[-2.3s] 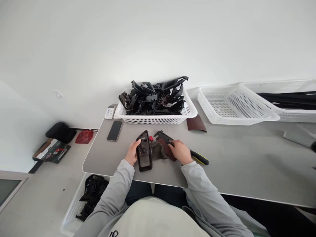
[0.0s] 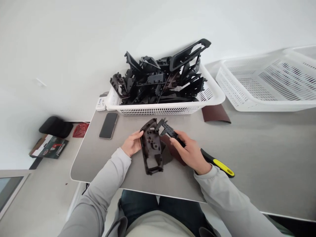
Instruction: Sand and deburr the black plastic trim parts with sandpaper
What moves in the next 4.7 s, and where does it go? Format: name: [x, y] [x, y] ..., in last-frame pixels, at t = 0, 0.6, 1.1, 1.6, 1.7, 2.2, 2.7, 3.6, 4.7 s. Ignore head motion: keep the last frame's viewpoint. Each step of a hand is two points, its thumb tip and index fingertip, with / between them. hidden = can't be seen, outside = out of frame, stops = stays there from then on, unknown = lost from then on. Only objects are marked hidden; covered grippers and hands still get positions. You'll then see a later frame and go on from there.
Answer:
black plastic trim part: [152, 146] [148, 124] [157, 143] [144, 133] [142, 131] [142, 132] [143, 132] [143, 129] [155, 141]
black digital caliper: [173, 134] [180, 133] [173, 135] [168, 138] [168, 138] [167, 137] [168, 138] [171, 137] [176, 134]
left hand: [144, 132]/[147, 132] [147, 135]/[145, 124] [147, 136]/[155, 136] [147, 135]/[145, 130] [145, 134]/[143, 130] [146, 134]/[144, 129] [147, 134]/[144, 128] [150, 136]/[147, 130] [147, 135]/[149, 131]
right hand: [172, 138]/[171, 131] [177, 136]/[178, 128] [170, 138]/[168, 130] [168, 143]/[169, 132] [168, 144]/[169, 132] [167, 142]/[169, 133] [167, 142]/[169, 135] [169, 142]/[168, 135] [174, 139]/[175, 129]

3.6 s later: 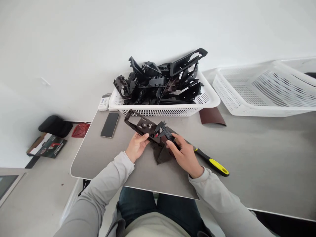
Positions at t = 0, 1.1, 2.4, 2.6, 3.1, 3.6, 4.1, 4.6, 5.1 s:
black plastic trim part: [144, 128] [154, 140] [158, 143] [152, 144] [142, 150] [142, 151] [142, 150] [142, 139] [143, 138]
black digital caliper: [170, 136] [174, 133] [173, 134] [173, 134] [170, 140] [169, 141] [170, 140] [190, 131] [191, 135]
left hand: [150, 135]/[148, 130] [147, 134]/[149, 131] [149, 134]/[151, 131] [147, 130]/[150, 131] [147, 133]/[150, 137] [147, 133]/[150, 138] [147, 133]/[150, 137] [141, 126]/[142, 129] [142, 126]/[141, 129]
right hand: [168, 141]/[168, 135] [173, 138]/[174, 129] [171, 138]/[172, 132] [171, 139]/[171, 131] [172, 143]/[169, 134] [170, 145]/[167, 135] [172, 143]/[171, 133] [186, 134]/[187, 127] [154, 137]/[151, 137]

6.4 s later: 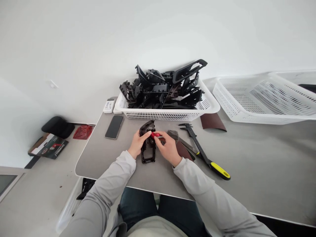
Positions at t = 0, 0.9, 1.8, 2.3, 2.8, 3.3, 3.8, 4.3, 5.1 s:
left hand: [152, 131]/[148, 132] [147, 139]/[144, 139] [69, 193]/[66, 188] [118, 148]/[118, 139] [161, 108]/[162, 104] [161, 107]/[158, 103] [159, 109]/[156, 105] [164, 103]/[161, 104] [124, 108]/[116, 108]
right hand: [155, 136]/[153, 134] [148, 143]/[149, 136] [69, 198]/[60, 199] [118, 156]/[107, 150] [169, 105]/[166, 101] [166, 106]/[168, 103] [163, 102]/[163, 102] [158, 98]/[158, 97] [171, 111]/[167, 112]

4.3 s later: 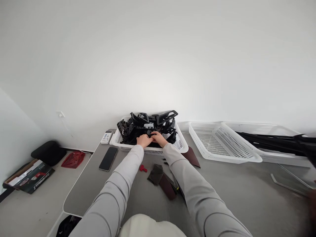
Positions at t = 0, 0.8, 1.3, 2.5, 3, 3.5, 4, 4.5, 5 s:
black plastic trim part: hidden [150, 150] [154, 172] [140, 174] [138, 174] [138, 174] [139, 175] [141, 184] [139, 185]
black digital caliper: [174, 174] [174, 174] [174, 174] [174, 174] [174, 174] [176, 171] [175, 172] [154, 174] [153, 172]
folded maroon sandpaper strip: [168, 187] [168, 187] [168, 187] [168, 187] [165, 185] [162, 190] stops
left hand: [152, 140]/[150, 140] [120, 142]/[113, 141] [115, 157]/[107, 155] [132, 162]/[144, 166] [131, 162]/[145, 169] [131, 162]/[145, 168] [130, 164]/[143, 165] [129, 165]/[144, 171] [135, 168]/[146, 171]
right hand: [148, 135]/[148, 133] [154, 149]/[152, 149] [160, 173]/[160, 178] [148, 177]/[147, 178] [167, 183]/[164, 174] [172, 179]/[173, 171] [174, 178]/[173, 177] [152, 183]/[152, 185] [154, 174]/[153, 174]

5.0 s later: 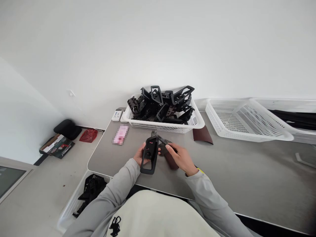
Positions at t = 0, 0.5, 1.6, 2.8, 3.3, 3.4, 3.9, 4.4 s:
black digital caliper: [165, 144] [162, 154] [163, 155] [156, 170] [157, 171] [156, 172] [155, 172] [159, 169]
right hand: [165, 146]/[164, 146] [164, 158]/[160, 154] [167, 160]/[162, 154] [161, 175]/[164, 176] [163, 177]/[162, 173] [162, 177]/[161, 173] [161, 178]/[158, 174] [164, 175]/[160, 169]

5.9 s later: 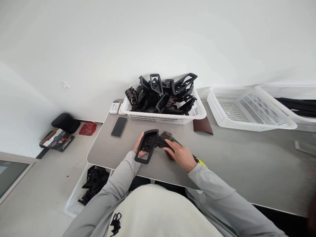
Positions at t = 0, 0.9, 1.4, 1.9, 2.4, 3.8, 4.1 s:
black plastic trim part: hidden [141, 138] [143, 138] [142, 138] [145, 135] [147, 142] [148, 142]
right hand: [164, 147]/[164, 140] [167, 152]/[166, 143] [169, 153]/[168, 146] [168, 153]/[166, 144] [162, 148]/[161, 139] [170, 147]/[170, 136] [169, 149]/[168, 140]

